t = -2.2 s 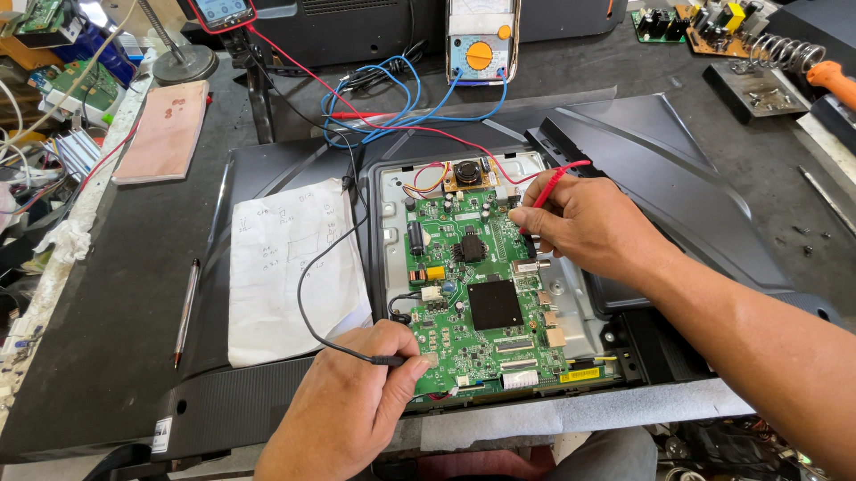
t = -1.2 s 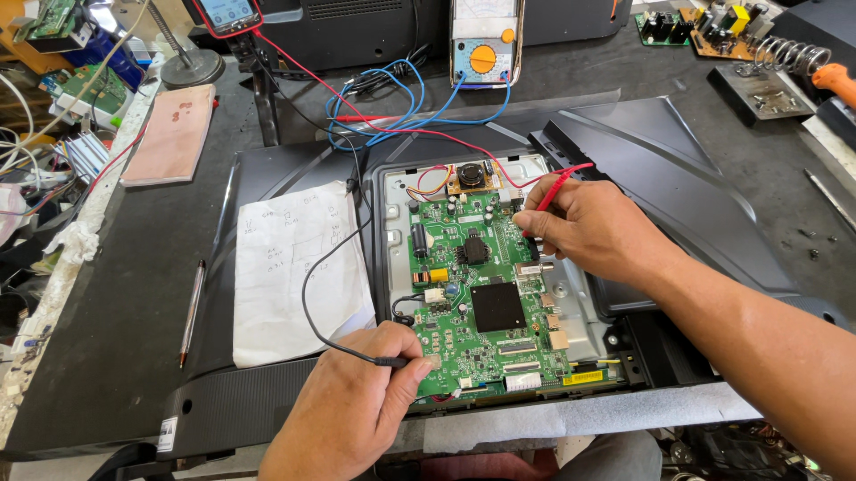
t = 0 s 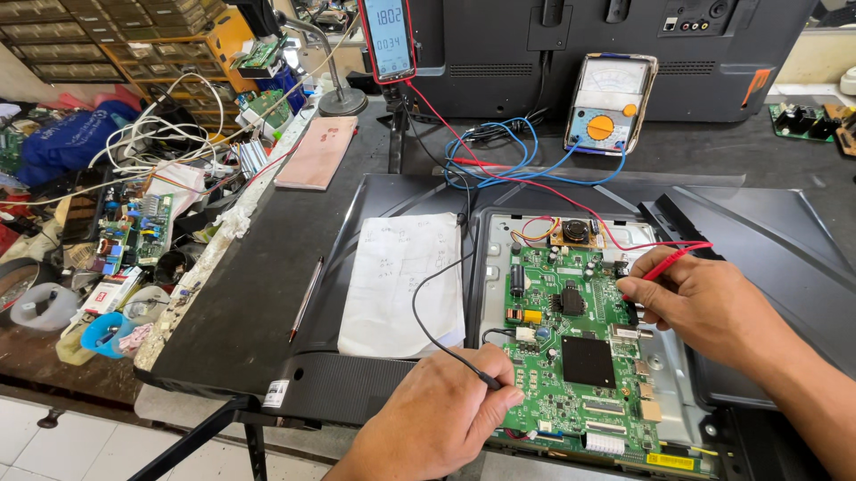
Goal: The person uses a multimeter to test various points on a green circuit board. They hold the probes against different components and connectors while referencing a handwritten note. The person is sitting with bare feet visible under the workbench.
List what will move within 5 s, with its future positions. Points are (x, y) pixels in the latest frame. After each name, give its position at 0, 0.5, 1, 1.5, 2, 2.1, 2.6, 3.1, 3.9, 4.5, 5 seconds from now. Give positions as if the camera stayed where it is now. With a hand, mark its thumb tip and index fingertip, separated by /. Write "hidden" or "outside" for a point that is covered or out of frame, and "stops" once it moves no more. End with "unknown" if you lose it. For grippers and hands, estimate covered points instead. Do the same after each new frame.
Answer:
red multimeter probe: (658, 270) (657, 270) (657, 269) (658, 270) (657, 271) (657, 275) (659, 274) (658, 275) (684, 339) (688, 371) (715, 400)
right hand: (625, 282)/(634, 302) (625, 283)/(635, 302) (624, 284)/(635, 302) (624, 284)/(636, 302) (623, 285)/(638, 301) (622, 289)/(640, 302) (622, 291)/(636, 298) (623, 291)/(636, 298) (638, 347)/(659, 371) (641, 383)/(656, 399) (661, 415)/(670, 420)

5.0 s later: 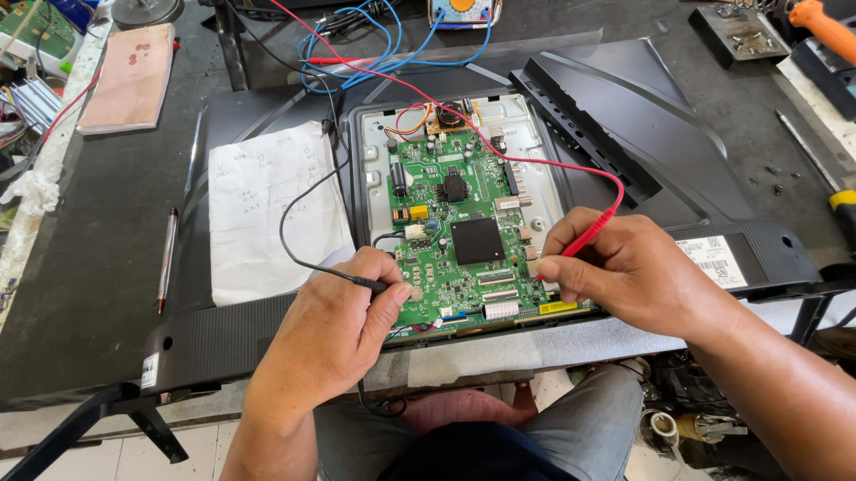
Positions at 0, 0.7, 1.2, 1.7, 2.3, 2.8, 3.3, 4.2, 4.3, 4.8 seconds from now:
red multimeter probe: (582, 239) (577, 250) (571, 261) (548, 283) (532, 289) (524, 291) (521, 296) (519, 297) (519, 297) (513, 317)
right hand: (540, 267)/(549, 269) (538, 277)/(547, 282) (535, 283)/(539, 278) (509, 299)/(513, 293) (496, 300)/(493, 295) (491, 304)/(487, 294) (488, 311)/(484, 295) (488, 312)/(481, 297) (489, 310)/(481, 297) (484, 328)/(478, 306)

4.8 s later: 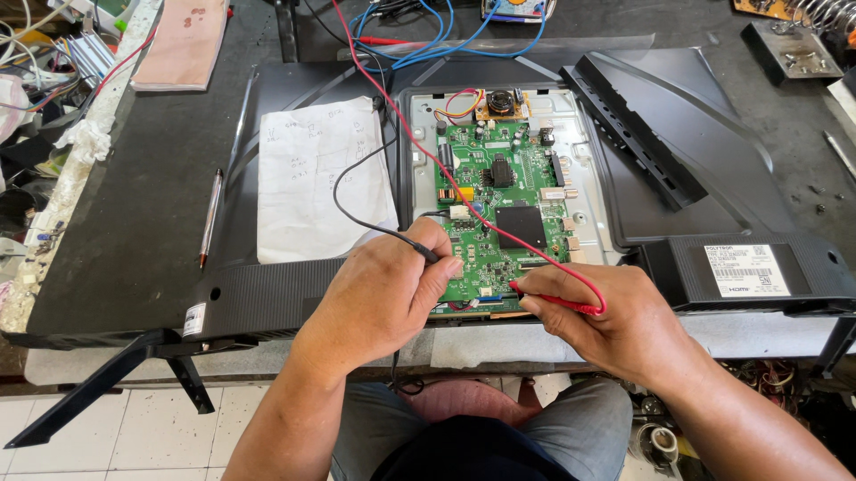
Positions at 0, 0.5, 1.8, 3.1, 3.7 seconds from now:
red multimeter probe: (556, 301) (551, 306) (548, 295) outside (63, 261)
black multimeter probe: (427, 253) (427, 253) (427, 252) outside (67, 256)
left hand: (456, 262)/(441, 260) (456, 262)/(440, 260) (456, 261)/(439, 262) (7, 171)/(8, 195) outside
right hand: (529, 308)/(523, 287) (525, 311)/(522, 292) (521, 299)/(521, 289) outside/(524, 478) (550, 469)/(535, 449)

